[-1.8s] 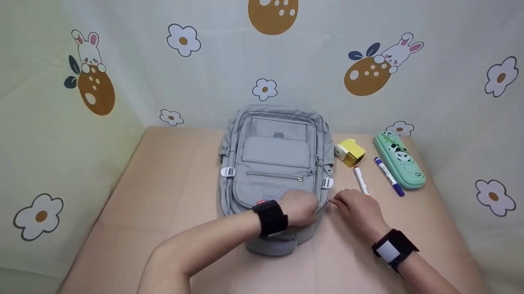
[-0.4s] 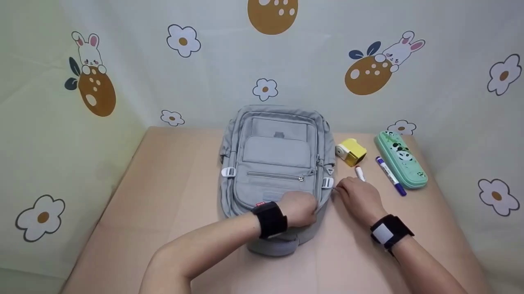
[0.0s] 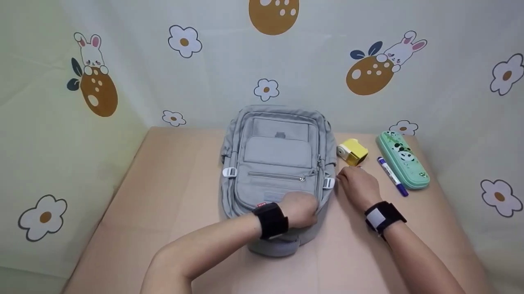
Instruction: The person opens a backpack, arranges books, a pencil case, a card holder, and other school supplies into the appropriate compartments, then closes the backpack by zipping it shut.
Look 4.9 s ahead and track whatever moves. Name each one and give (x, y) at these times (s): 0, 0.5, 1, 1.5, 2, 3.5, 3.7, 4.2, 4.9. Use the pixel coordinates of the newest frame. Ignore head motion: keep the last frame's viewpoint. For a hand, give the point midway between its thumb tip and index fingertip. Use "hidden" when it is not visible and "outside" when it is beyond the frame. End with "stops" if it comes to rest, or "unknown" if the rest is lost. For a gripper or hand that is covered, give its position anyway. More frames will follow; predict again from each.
left hand: (305, 219) (305, 219) (306, 219) (306, 211) (302, 177) (306, 178) (306, 180) (306, 180) (300, 206)
right hand: (337, 179) (336, 177) (338, 174) (324, 166) (318, 168) (322, 165) (322, 166) (322, 179) (321, 184)

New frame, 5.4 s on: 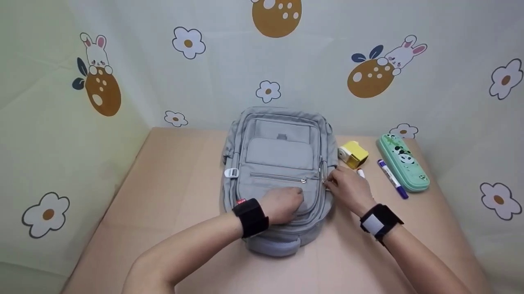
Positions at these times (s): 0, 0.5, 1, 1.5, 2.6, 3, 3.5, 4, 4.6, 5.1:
left hand: (291, 212) (291, 208) (290, 211) (290, 214) (275, 217) (275, 217) (274, 218) (254, 219) (249, 213) (249, 212)
right hand: (323, 184) (325, 185) (327, 197) (325, 199) (327, 200) (322, 213) (319, 217) (319, 214) (322, 217) (310, 225)

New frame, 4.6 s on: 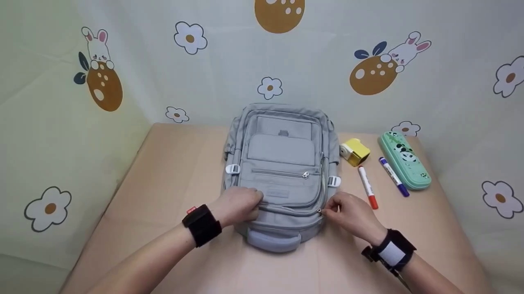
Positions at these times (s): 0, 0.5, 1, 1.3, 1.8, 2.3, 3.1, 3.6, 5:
left hand: (250, 209) (250, 208) (250, 210) (249, 210) (242, 210) (243, 209) (242, 209) (241, 208) (263, 218)
right hand: (323, 214) (311, 221) (304, 223) (304, 222) (304, 223) (283, 221) (286, 213) (293, 219) (295, 216)

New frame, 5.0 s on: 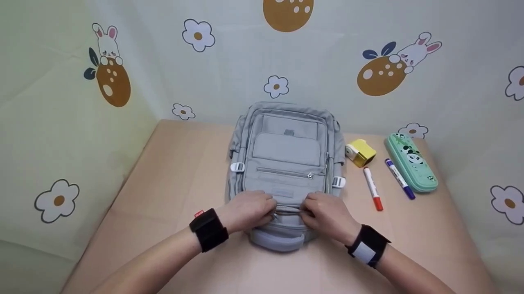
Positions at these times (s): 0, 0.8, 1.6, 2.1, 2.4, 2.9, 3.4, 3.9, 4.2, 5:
left hand: (267, 217) (265, 215) (241, 209) (241, 208) (241, 208) (235, 203) (232, 193) (232, 195) (232, 194) (233, 189)
right hand: (299, 215) (300, 216) (300, 216) (278, 215) (269, 215) (270, 212) (271, 213) (263, 213) (259, 212) (250, 203)

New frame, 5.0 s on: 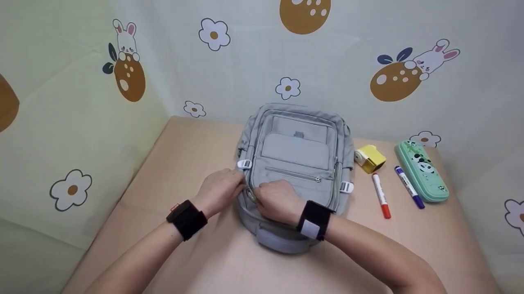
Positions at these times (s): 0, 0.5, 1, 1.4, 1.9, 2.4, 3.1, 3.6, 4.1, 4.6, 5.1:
left hand: (240, 187) (241, 174) (244, 170) (242, 171) (243, 163) (246, 147) (246, 144) (247, 152) (261, 192) (255, 208) (262, 178)
right hand: (256, 203) (258, 204) (259, 205) (250, 200) (250, 196) (250, 198) (250, 199) (283, 217) (317, 219) (311, 221) (318, 200)

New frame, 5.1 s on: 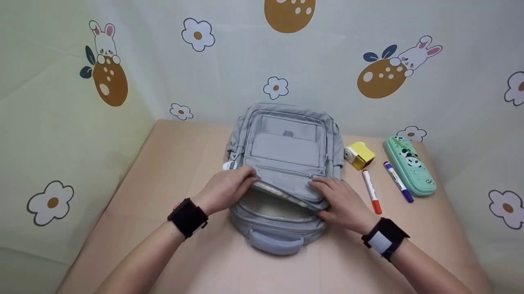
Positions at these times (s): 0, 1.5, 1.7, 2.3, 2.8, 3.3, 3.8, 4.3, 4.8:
green panda pencil case: (409, 166) (409, 166) (409, 166) (409, 166) (409, 166) (410, 164) (410, 163) (411, 135) (344, 152)
left hand: (253, 181) (249, 154) (250, 149) (249, 141) (250, 142) (250, 145) (250, 144) (250, 141) (250, 134)
right hand: (310, 199) (323, 150) (322, 149) (360, 158) (409, 171) (411, 177) (410, 176) (413, 153) (357, 169)

